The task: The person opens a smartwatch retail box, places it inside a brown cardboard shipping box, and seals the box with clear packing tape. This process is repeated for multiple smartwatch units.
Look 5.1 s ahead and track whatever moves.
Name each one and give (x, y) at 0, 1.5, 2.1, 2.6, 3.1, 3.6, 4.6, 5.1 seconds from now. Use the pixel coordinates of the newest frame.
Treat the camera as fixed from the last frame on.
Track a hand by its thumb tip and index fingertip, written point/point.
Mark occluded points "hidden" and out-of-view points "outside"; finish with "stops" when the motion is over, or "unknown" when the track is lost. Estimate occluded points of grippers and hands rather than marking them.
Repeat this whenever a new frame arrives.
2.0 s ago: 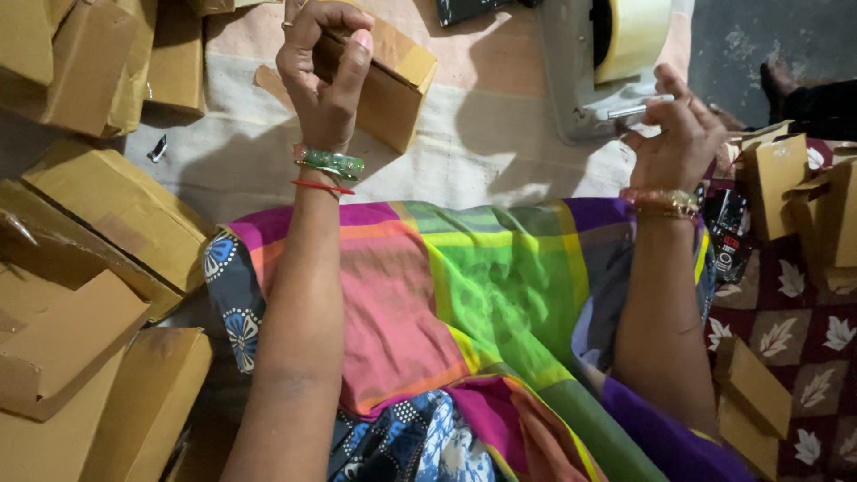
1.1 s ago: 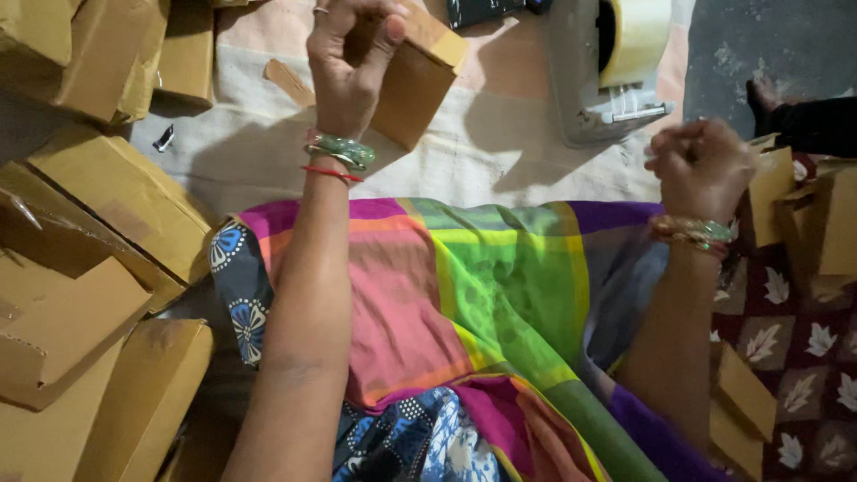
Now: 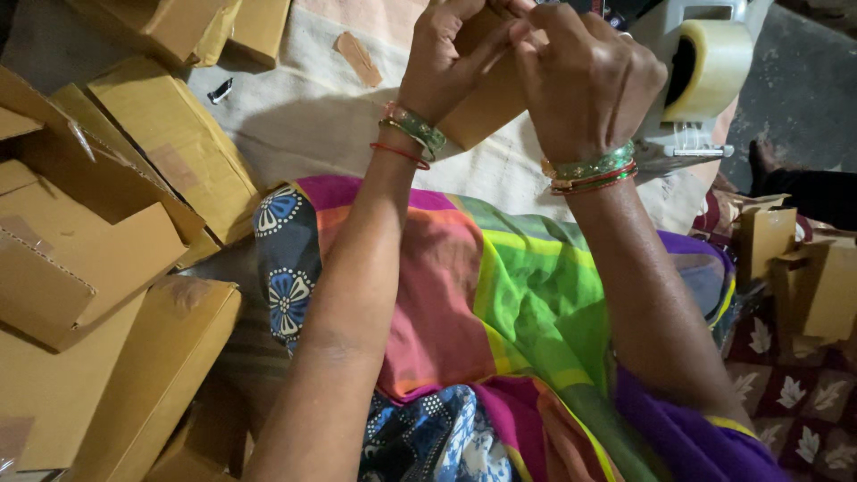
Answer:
small brown cardboard box, closed: (485, 87) (510, 74) (483, 109) (474, 106) (484, 112) (488, 79) (442, 116) (510, 89)
left hand: (521, 30)/(517, 11) (449, 27)/(402, 6) (437, 91)/(409, 81) (448, 94)/(395, 72) (444, 80)/(396, 66) (371, 43)/(390, 51) (391, 60)/(380, 70) (343, 26)/(380, 24)
right hand: (533, 42)/(541, 24) (572, 59)/(587, 63) (540, 130)/(569, 93) (488, 125)/(537, 80) (430, 157)/(440, 98) (590, 100)/(583, 77) (469, 118)/(516, 69) (659, 111)/(599, 100)

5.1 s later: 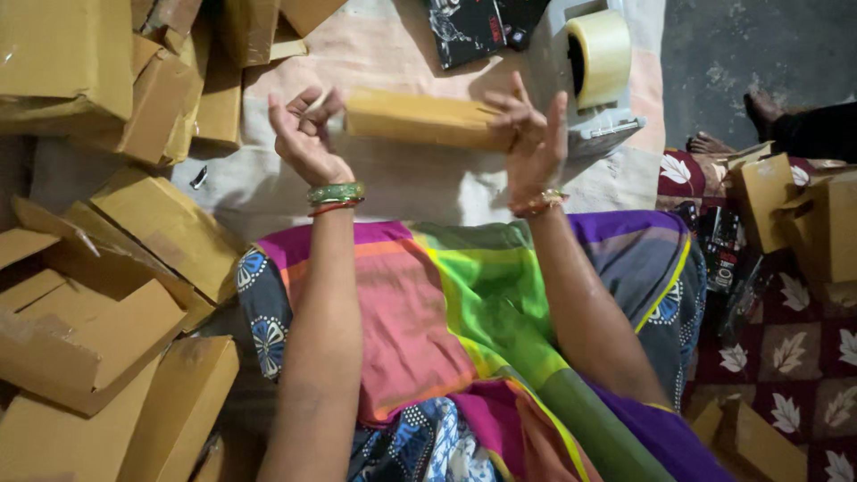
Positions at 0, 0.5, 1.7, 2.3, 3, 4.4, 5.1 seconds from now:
small brown cardboard box, closed: (426, 120) (435, 148) (856, 210) hidden hidden hidden hidden
black smartwatch retail box: (466, 29) (466, 29) (466, 29) (466, 29) (466, 29) (463, 22) (451, 130)
grey tape dispenser with tape roll: (593, 78) (593, 78) (593, 78) (593, 78) (569, 56) (542, 63) (542, 63)
left hand: (281, 108)/(313, 99) (398, 107)/(367, 96) (367, 110)/(373, 115) (371, 118)/(373, 117) (397, 120)/(387, 120) (329, 89)/(333, 86) (447, 127)/(436, 102)
right hand: (552, 105)/(502, 109) (390, 178)/(401, 124) (841, 257)/outside (566, 162)/(683, 121) (544, 115)/(624, 105) (456, 72)/outside (482, 177)/(471, 154)

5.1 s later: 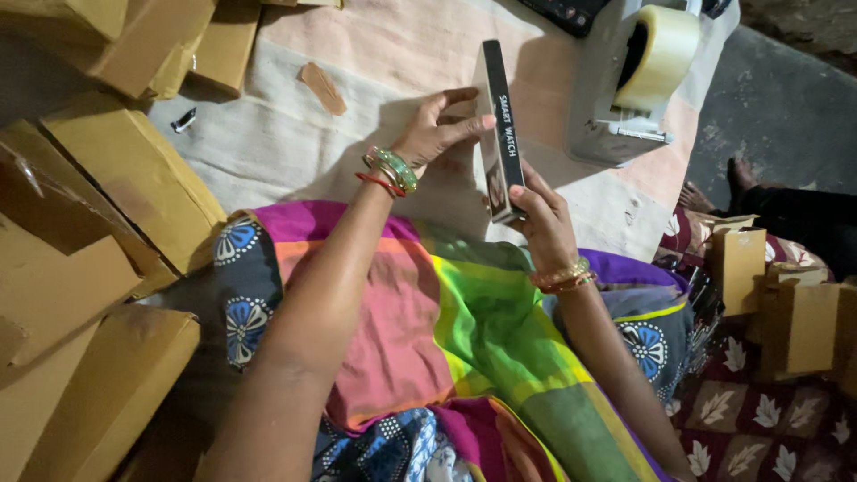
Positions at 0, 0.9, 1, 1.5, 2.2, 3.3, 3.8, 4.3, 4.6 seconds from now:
black smartwatch retail box: (499, 131) (481, 112) (479, 114) (473, 116) (455, 117) (469, 112) (467, 113) (439, 120) (434, 129)
left hand: (488, 123)/(477, 89) (466, 124)/(463, 92) (462, 124)/(461, 89) (453, 123)/(452, 83) (394, 84)/(406, 86) (395, 58)/(425, 55) (394, 63)/(426, 59) (364, 73)/(406, 67) (364, 50)/(395, 32)
right hand: (515, 190)/(505, 160) (491, 180)/(496, 138) (489, 182)/(494, 139) (489, 180)/(492, 135) (521, 157)/(493, 140) (551, 154)/(489, 139) (532, 159)/(485, 140) (452, 214)/(468, 147) (453, 218)/(461, 150)

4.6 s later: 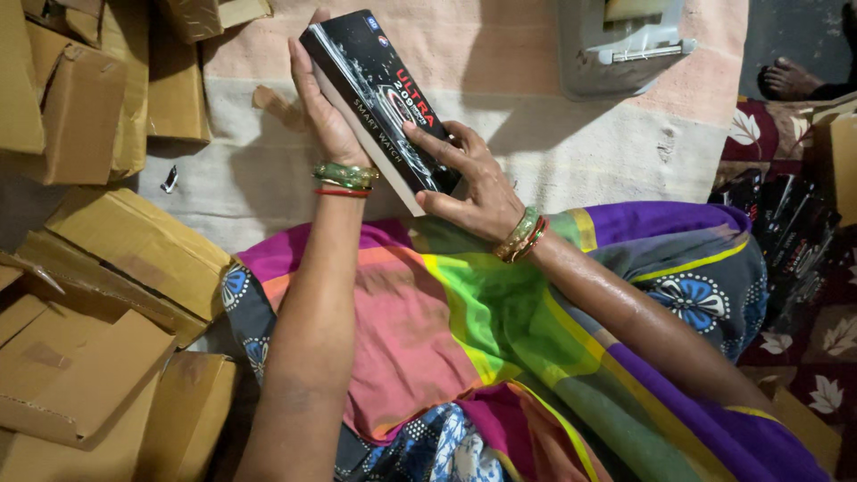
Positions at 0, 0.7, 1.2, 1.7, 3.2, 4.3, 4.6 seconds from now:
black smartwatch retail box: (382, 110) (379, 110) (400, 75) (427, 82) (516, 63) (452, 78) (482, 67)
brown cardboard box with open flaps: (191, 19) (191, 19) (191, 19) (196, 20) (394, 149) (429, 127) (414, 125)
left hand: (284, 49)/(316, 12) (288, 50)/(326, 21) (299, 41)/(316, 26) (162, 21)/(203, 12) (480, 212)/(503, 218) (353, 109)/(356, 103) (397, 128)/(385, 128)
right hand: (423, 205)/(411, 128) (407, 223)/(405, 129) (452, 136)/(498, 59) (477, 126)/(494, 96) (570, 125)/(628, 68) (517, 121)/(560, 74) (540, 103)/(603, 44)

